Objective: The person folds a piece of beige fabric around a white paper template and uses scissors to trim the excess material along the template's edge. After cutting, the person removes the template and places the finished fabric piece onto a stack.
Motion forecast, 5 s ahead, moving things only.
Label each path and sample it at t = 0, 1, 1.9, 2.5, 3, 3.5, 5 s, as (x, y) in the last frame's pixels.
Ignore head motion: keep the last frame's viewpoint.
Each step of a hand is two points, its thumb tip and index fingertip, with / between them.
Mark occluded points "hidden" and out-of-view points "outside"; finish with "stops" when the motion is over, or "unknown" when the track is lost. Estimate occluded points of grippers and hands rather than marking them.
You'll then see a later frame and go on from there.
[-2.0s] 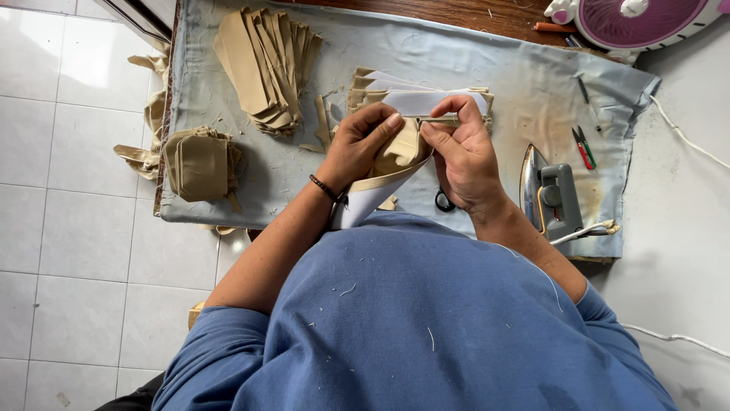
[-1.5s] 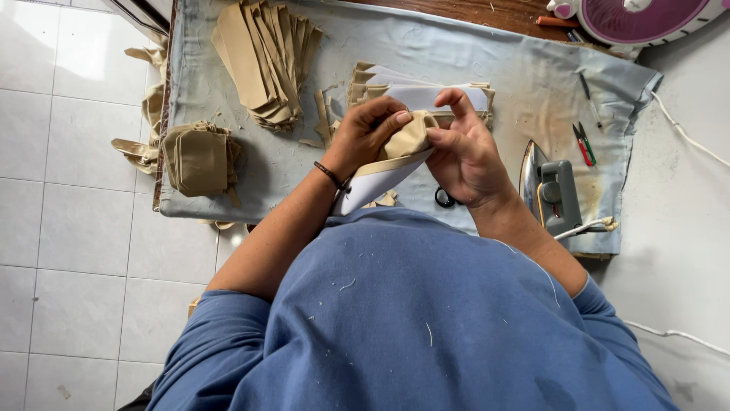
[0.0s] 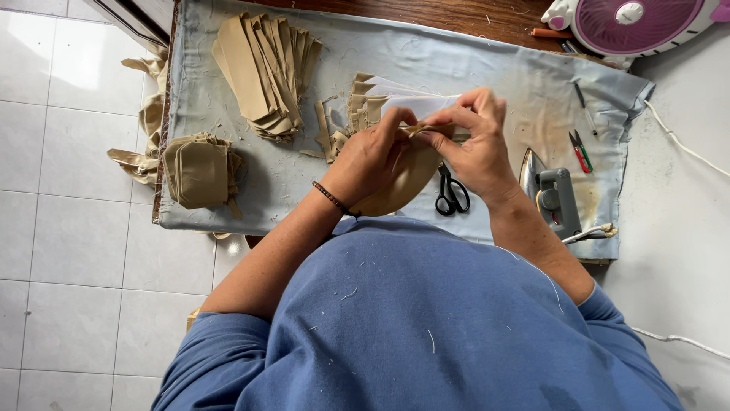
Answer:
beige fabric cuff piece with white lining: (404, 175) (400, 155) (404, 150) (414, 120) (409, 128) (399, 162) (403, 153)
left hand: (405, 147)/(415, 122) (399, 139)/(398, 101) (396, 155)/(386, 92) (395, 142)/(377, 94) (391, 114)/(354, 98) (405, 155)/(395, 100) (402, 133)/(400, 101)
right hand: (419, 134)/(426, 120) (413, 148)/(414, 145) (422, 133)/(420, 134) (414, 142)/(432, 133) (410, 141)/(424, 142) (426, 148)/(419, 128) (430, 142)/(450, 115)

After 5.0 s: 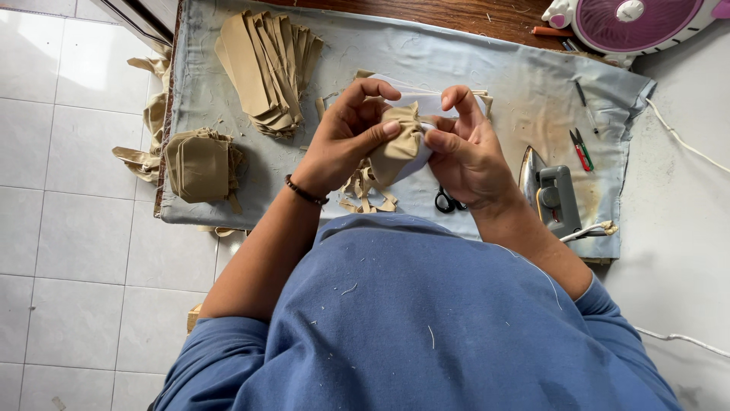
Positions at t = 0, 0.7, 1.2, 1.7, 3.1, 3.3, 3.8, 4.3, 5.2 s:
beige fabric cuff piece with white lining: (400, 145) (400, 123) (399, 152) (390, 158) (417, 174) (411, 165) (398, 156) (394, 162) (377, 168)
left hand: (399, 124)/(397, 93) (408, 135)/(407, 102) (393, 119)/(394, 99) (383, 121)/(386, 109) (372, 126)/(387, 141) (368, 101)/(380, 116) (371, 105)/(382, 102) (356, 104)/(360, 112) (362, 116)/(370, 111)
right hand: (427, 134)/(446, 108) (415, 139)/(428, 98) (402, 122)/(404, 94) (395, 132)/(398, 120) (400, 97)/(405, 114) (394, 90)/(397, 89) (386, 112)/(398, 101) (384, 113)/(385, 113) (376, 124)/(380, 115)

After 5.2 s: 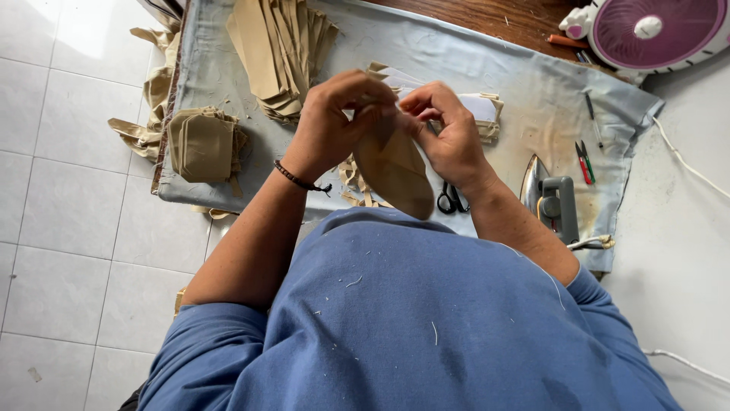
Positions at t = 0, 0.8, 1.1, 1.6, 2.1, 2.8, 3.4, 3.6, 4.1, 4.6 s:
beige fabric cuff piece with white lining: (394, 162) (364, 99) (382, 96) (387, 94) (387, 105) (383, 110) (386, 98) (383, 101) stops
left hand: (383, 107)/(393, 102) (316, 70)/(307, 58) (302, 74)/(300, 71) (300, 79)/(297, 78) (310, 90)/(312, 88) (300, 90)/(303, 95) (310, 83)/(308, 91) (301, 85)/(303, 89) (321, 104)/(314, 95) (304, 90)/(308, 90)
right hand: (398, 117)/(401, 108) (411, 122)/(424, 116) (467, 90)/(463, 102) (448, 97)/(461, 85) (460, 91)/(458, 90) (456, 93)/(459, 102) (457, 90)/(462, 93) (451, 101)/(460, 95) (461, 99)/(467, 98) (462, 102)/(466, 103)

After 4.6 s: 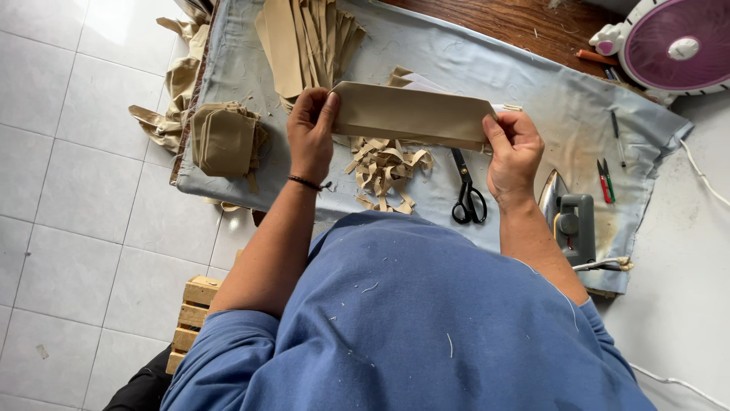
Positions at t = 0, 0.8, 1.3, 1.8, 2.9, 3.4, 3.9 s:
beige fabric cuff piece with white lining: (412, 114) (378, 129) (279, 47) stops
beige fabric cuff piece with white lining: (462, 116) (462, 116) (462, 116) (461, 117) (401, 88) (394, 125) (369, 105)
left hand: (332, 95)/(336, 95) (315, 115)/(314, 114) (280, 94)/(275, 93) (322, 130)/(320, 132) (416, 119)/(409, 104) (402, 136)/(426, 97) (400, 111)/(357, 60)
right hand: (489, 116)/(493, 117) (438, 112)/(448, 115) (427, 105)/(427, 103) (431, 121)/(432, 103) (415, 122)/(426, 106) (422, 131)/(435, 121) (460, 203)/(470, 202)

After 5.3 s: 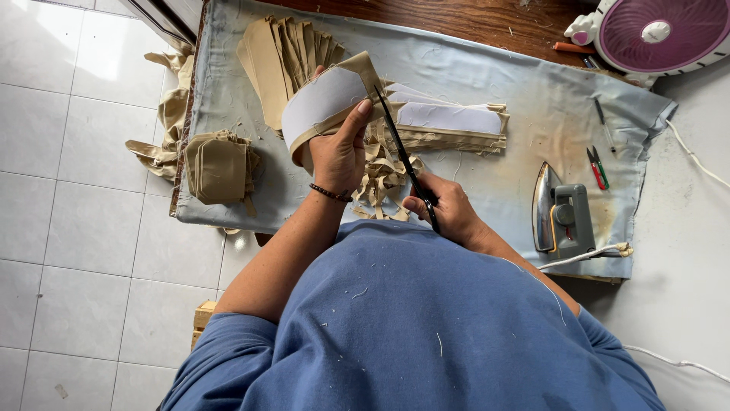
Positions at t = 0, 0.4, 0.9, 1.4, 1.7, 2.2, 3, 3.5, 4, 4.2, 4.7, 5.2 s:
beige fabric cuff piece with white lining: (326, 106) (328, 108) (326, 111) (344, 113) (352, 114) (347, 109) (357, 112) (390, 137) (372, 126) (382, 127) (383, 134) (383, 134)
large black scissors: (408, 167) (409, 168) (407, 171) (415, 162) (419, 157) (428, 162) (434, 167) (499, 108) (442, 161) stops
left hand: (366, 86)/(356, 85) (368, 91)/(358, 90) (366, 104)/(356, 101) (387, 116)/(376, 107) (400, 119)/(381, 101) (390, 119)/(376, 100) (405, 130)/(391, 107) (415, 135)/(403, 117) (372, 90)/(357, 92) (397, 116)/(378, 108) (411, 114)/(394, 108) (401, 111)/(389, 111)
right hand: (402, 196)/(413, 199) (403, 197)/(417, 204) (401, 202)/(418, 206) (405, 190)/(422, 199) (406, 188)/(420, 199) (420, 196)/(434, 195) (426, 197)/(444, 202) (429, 149)/(449, 151) (421, 201)/(433, 201) (433, 203)/(447, 195) (432, 195)/(450, 195) (435, 198)/(452, 206)

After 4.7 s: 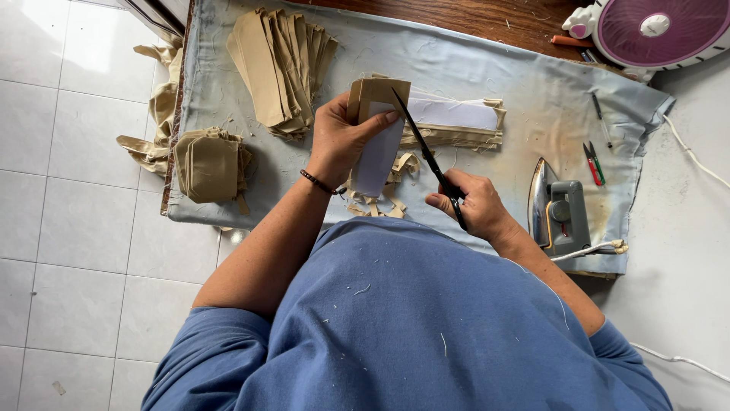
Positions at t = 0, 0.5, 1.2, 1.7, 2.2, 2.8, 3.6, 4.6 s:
beige fabric cuff piece with white lining: (375, 135) (375, 135) (370, 159) (374, 152) (374, 157) (391, 151) (400, 146) (410, 161)
large black scissors: (432, 163) (434, 165) (449, 175) (448, 173) (435, 174) (443, 180) (453, 198) (453, 198)
left hand: (403, 114)/(386, 108) (393, 111)/(381, 111) (403, 141)/(397, 139) (400, 132)/(395, 134) (395, 140)/(392, 142) (378, 110)/(384, 108) (401, 132)/(400, 121) (398, 159)/(407, 129)
right hand: (426, 195)/(444, 196) (429, 199)/(446, 206) (450, 205)/(469, 204) (448, 204)/(472, 203) (437, 208)/(459, 205) (441, 214)/(458, 202) (426, 128)/(431, 113) (444, 134)/(432, 138)

